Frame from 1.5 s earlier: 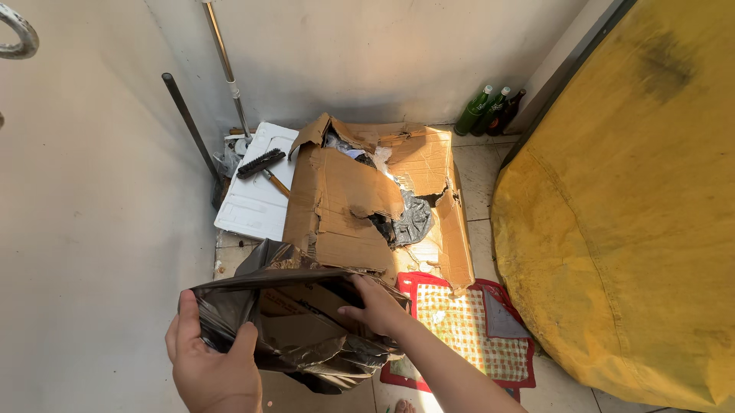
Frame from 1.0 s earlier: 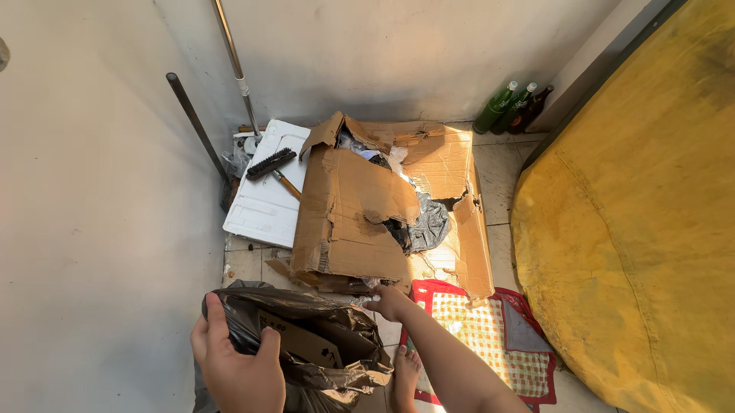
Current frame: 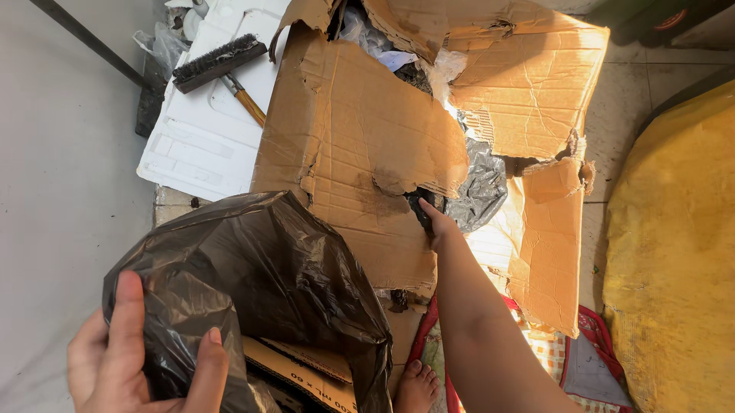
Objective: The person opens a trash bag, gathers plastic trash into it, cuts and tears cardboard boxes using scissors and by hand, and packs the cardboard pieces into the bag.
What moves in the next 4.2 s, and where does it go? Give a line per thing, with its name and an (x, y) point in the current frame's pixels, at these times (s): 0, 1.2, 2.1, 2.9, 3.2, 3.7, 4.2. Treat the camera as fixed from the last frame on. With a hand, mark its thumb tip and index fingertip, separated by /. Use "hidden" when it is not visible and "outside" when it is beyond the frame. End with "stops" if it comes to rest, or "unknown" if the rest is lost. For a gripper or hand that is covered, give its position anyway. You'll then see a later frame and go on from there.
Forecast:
black trash bag: (253, 304) hidden hidden hidden outside hidden hidden
crumpled black plastic wrap: (469, 186) hidden (518, 166) (546, 34) (288, 150) (169, 319) hidden
left hand: (208, 333)/(127, 277) outside/(290, 153) outside outside outside (7, 369)/outside unknown

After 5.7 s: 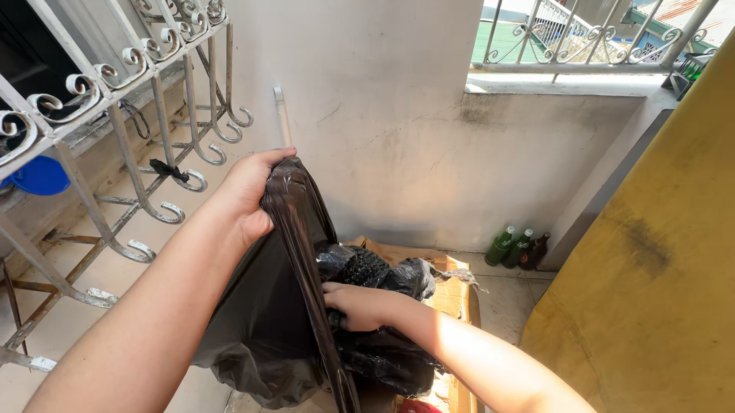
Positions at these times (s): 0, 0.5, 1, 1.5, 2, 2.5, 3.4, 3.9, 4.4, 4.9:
black trash bag: (273, 310) (271, 323) (275, 339) (279, 360) (334, 367) (342, 344) (275, 346) (283, 336) (307, 343) (286, 361)
crumpled black plastic wrap: (379, 310) (370, 312) (370, 341) (328, 245) (354, 264) (400, 257) (357, 283) (356, 264) (376, 289) (338, 295)
left hand: (292, 149)/(289, 163) (276, 170)/(278, 185) (276, 195)/(278, 207) (263, 200)/(277, 205) (303, 199)/(314, 207) (338, 192)/(352, 206) (247, 177)/(249, 189) (238, 164)/(246, 174) (329, 206)/(328, 213) (290, 222)/(294, 229)
right hand: (342, 325)/(311, 310) (340, 291)/(365, 230) (366, 313)/(365, 315) (310, 251)/(315, 227) (342, 244)/(354, 225) (339, 257)/(340, 241) (283, 324)/(275, 322) (412, 214)/(410, 216) (362, 253)/(356, 248) (303, 339)/(293, 321)

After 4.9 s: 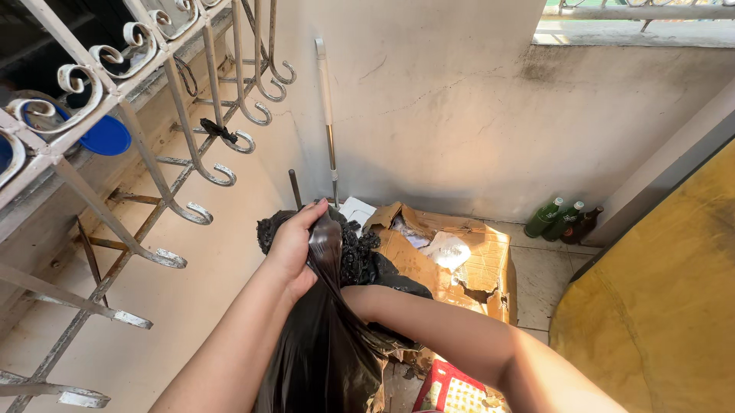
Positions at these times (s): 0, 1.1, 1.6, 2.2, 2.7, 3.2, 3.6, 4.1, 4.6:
black trash bag: (319, 344) (274, 318) (289, 324) (264, 244) (309, 304) (292, 356) (276, 359) (298, 363) (322, 405)
crumpled black plastic wrap: (367, 270) (396, 295) (348, 324) (333, 308) (387, 281) (343, 292) (348, 289) (315, 308) (291, 381)
left hand: (325, 198)/(329, 206) (246, 173)/(254, 188) (322, 195)/(316, 204) (246, 142)/(251, 152) (330, 190)/(338, 197) (290, 204)/(291, 212) (185, 202)/(195, 211) (187, 312)/(192, 322) (211, 365)/(209, 379)
right hand: (332, 312)/(322, 293) (437, 242)/(427, 234) (322, 294)/(302, 263) (382, 232)/(375, 213) (411, 288)/(425, 267) (324, 264)/(337, 257) (394, 318)/(385, 288) (414, 287)/(424, 286) (408, 334)/(420, 336)

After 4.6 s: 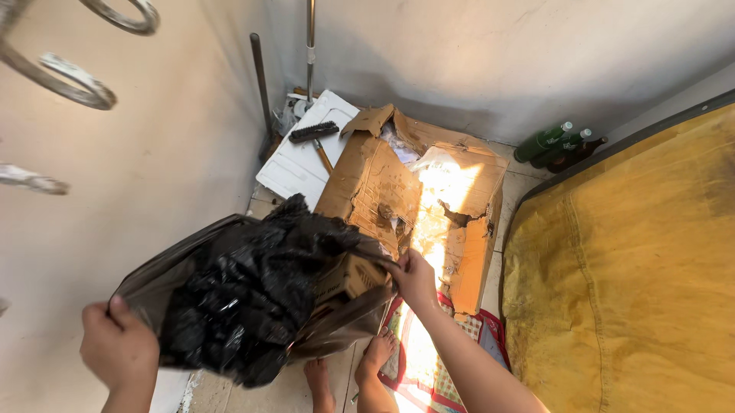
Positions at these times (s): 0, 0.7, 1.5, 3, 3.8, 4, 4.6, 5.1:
black trash bag: (281, 315) (318, 297) (297, 238) (297, 238) (297, 238) (297, 238) (297, 238) (290, 278)
crumpled black plastic wrap: (247, 293) (305, 252) (298, 229) stops
torn brown cardboard box: (413, 206) (413, 206) (413, 206) (408, 156) (423, 160) stops
wad of white plastic and paper: (427, 166) (427, 166) (427, 166) (476, 162) (421, 115) (391, 131) (289, 218) (319, 270)
left hand: (126, 303)/(125, 317) (219, 295)/(208, 301) (344, 207)/(337, 208) (361, 197)/(349, 176) (426, 140)/(423, 128) (380, 164)/(359, 133) (272, 259)/(260, 269) (283, 294)/(279, 298)
right hand: (386, 268)/(400, 272) (426, 292)/(429, 289) (460, 232)/(458, 223) (487, 182)/(486, 179) (428, 130)/(423, 97) (400, 139)/(393, 126) (313, 190)/(297, 164) (322, 271)/(317, 259)

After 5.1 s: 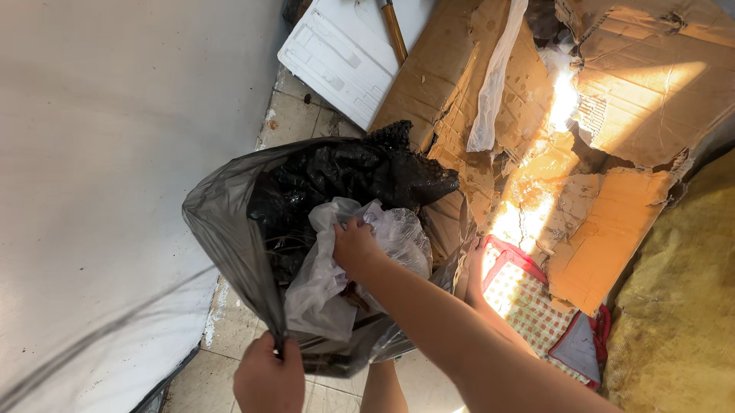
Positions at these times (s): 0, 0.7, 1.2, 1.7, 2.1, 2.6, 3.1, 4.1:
black trash bag: (310, 264) (385, 202) stops
crumpled black plastic wrap: (339, 184) (339, 184) (339, 184) (308, 206) (294, 209) (293, 201) (310, 197) (382, 165)
torn brown cardboard box: (546, 126) (546, 126) (546, 126) (545, 111) (533, 106) (563, 101) (590, 115) (676, 164)
wad of white plastic and paper: (350, 264) (381, 254) stops
left hand: (287, 335)/(281, 338) (356, 216)/(321, 197) (422, 171)/(398, 129) (391, 237)/(359, 218) (371, 245)/(341, 222) (360, 239)/(330, 210) (359, 224)/(335, 201) (387, 224)/(360, 200)
right hand: (354, 272)/(349, 250) (469, 183)/(462, 172) (502, 192)/(500, 191) (433, 143)/(433, 128) (371, 160)/(385, 137) (467, 197)/(475, 179) (507, 173)/(545, 126) (579, 207)/(583, 195)

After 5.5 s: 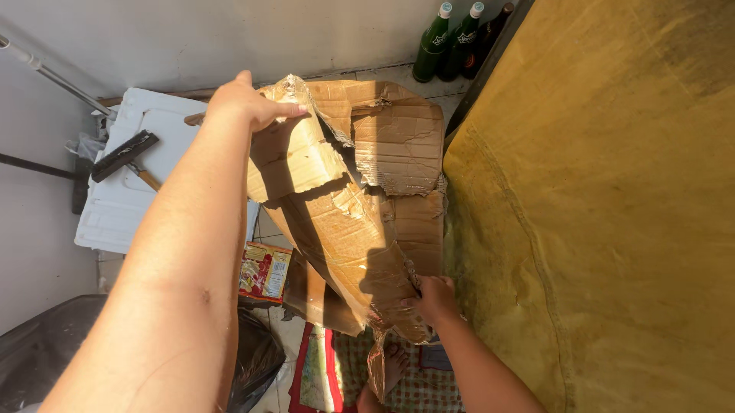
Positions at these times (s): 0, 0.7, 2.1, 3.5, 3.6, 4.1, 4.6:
torn brown cardboard box: (350, 206) (335, 232) (256, 276) (314, 337) (384, 342) hidden hidden
left hand: (309, 111)/(257, 82) (319, 231)/(272, 210) (258, 288)/(262, 281) (391, 380)/(396, 310) outside unknown
right hand: (402, 303)/(413, 281) (346, 186)/(371, 166) (273, 226)/(265, 226) outside outside unknown

